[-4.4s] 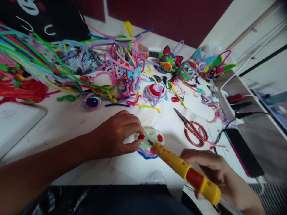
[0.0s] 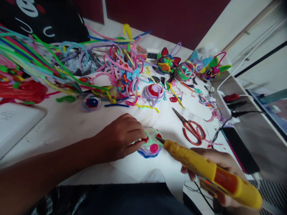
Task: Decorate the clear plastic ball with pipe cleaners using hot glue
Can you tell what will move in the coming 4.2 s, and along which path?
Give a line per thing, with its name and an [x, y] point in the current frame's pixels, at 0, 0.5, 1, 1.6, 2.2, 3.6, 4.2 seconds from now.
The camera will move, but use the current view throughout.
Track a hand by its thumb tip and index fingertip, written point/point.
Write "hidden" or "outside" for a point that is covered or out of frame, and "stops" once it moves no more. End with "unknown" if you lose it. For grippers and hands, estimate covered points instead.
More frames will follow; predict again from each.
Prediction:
yellow hot glue gun: hidden [220, 167] [231, 147] [203, 131] [221, 143] stops
clear ball with pale green and blue pipe cleaners: [150, 143] [150, 143] [150, 143] [150, 143] [150, 143] [168, 103] [153, 93]
small red pipe cleaner coil: [145, 139] [145, 139] [146, 139] [146, 139] [146, 139] [171, 100] [149, 92]
left hand: [143, 140]/[146, 140] [141, 138]/[145, 139] [139, 131]/[145, 133] [136, 116]/[138, 112] [145, 139]/[143, 126] [159, 97]/[160, 97] [146, 92]/[149, 86]

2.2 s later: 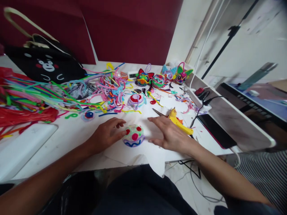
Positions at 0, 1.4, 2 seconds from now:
clear ball with pale green and blue pipe cleaners: [133, 136] [132, 102] [130, 100]
small red pipe cleaner coil: [127, 131] [130, 99] [125, 99]
left hand: [126, 131]/[125, 124] [125, 100]/[126, 99] [123, 100]/[124, 96]
right hand: [150, 140]/[148, 120] [136, 115]/[135, 81] [157, 97]/[155, 104]

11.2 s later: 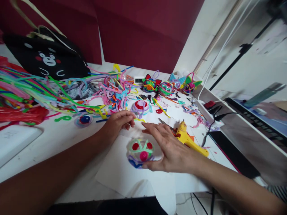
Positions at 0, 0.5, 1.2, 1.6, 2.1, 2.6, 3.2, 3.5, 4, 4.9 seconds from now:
short green pipe cleaner: hidden hidden hidden hidden hidden hidden hidden hidden [169, 102] [164, 105]
left hand: [134, 118]/[135, 118] [121, 106]/[122, 108] [126, 112]/[122, 123] [129, 114]/[130, 119] [130, 106]/[134, 104] [156, 97]/[155, 97] [153, 99]/[154, 97] [153, 93]/[151, 95] [161, 99]/[159, 102] [150, 106]/[150, 108]
right hand: [144, 168]/[142, 125] [176, 126]/[171, 123] [188, 136]/[180, 137] [178, 138]/[173, 144] [179, 142]/[174, 146] [176, 138]/[176, 147] [172, 136]/[179, 149] [176, 136]/[177, 143] [185, 111]/[183, 101] [172, 108]/[170, 112]

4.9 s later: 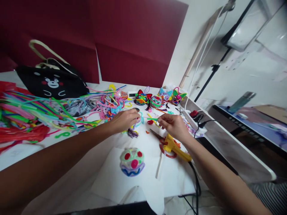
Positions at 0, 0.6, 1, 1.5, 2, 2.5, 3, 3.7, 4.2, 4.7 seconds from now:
short green pipe cleaner: [152, 119] [138, 130] [134, 136] [135, 138] [136, 139] [135, 137] [136, 137] [138, 137] [134, 133] [132, 132]
left hand: [140, 120]/[141, 121] [134, 130]/[134, 135] [130, 139]/[131, 141] [131, 141]/[131, 142] [131, 142]/[132, 144] [129, 143]/[132, 146] [132, 140]/[134, 144] [139, 137]/[138, 138] [135, 133]/[130, 134] [133, 132]/[130, 131]
right hand: [158, 121]/[157, 124] [142, 133]/[140, 135] [137, 137]/[136, 145] [139, 139]/[135, 139] [141, 142]/[135, 140] [141, 143]/[135, 140] [140, 143]/[135, 140] [142, 144]/[139, 138] [172, 140]/[168, 138] [193, 153]/[189, 150]

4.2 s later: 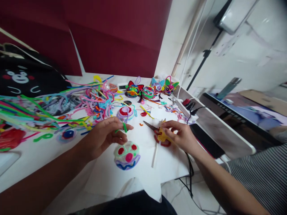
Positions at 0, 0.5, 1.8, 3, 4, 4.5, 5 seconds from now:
yellow hot glue gun: [164, 134] [169, 135] [177, 124] [175, 129] stops
short green pipe cleaner: [125, 127] [122, 126] [113, 130] [115, 129] [118, 129] [117, 130] [113, 125]
red-handled scissors: [157, 131] [157, 131] [157, 131] [153, 131] [148, 148] [148, 143] [137, 135]
left hand: [126, 127]/[120, 128] [124, 126]/[120, 125] [115, 123]/[113, 131] [116, 127]/[118, 125] [119, 127]/[115, 126] [118, 125]/[115, 127] [113, 121]/[109, 124]
right hand: [165, 130]/[162, 129] [185, 140]/[182, 137] [185, 127]/[182, 125] [159, 134]/[157, 134] [160, 153]/[150, 146] [155, 149]/[154, 147] [136, 143]/[135, 132]

